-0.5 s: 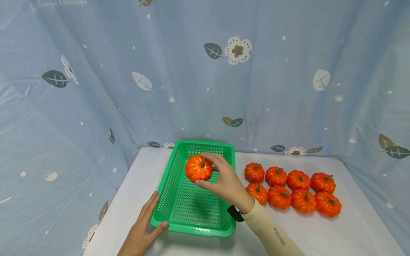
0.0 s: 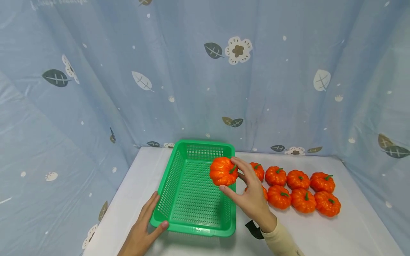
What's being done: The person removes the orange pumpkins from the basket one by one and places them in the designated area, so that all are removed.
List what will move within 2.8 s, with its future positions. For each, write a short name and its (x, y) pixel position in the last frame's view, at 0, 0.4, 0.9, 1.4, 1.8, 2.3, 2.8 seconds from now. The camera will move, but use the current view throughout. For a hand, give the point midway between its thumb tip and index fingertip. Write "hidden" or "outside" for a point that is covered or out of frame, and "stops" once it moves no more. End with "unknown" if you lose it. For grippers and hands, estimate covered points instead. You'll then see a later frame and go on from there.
small orange pumpkin: (224, 172) (242, 186) (263, 200) (259, 213) (259, 218) stops
right hand: (224, 175) (244, 190) (263, 202) (258, 216) (256, 220) stops

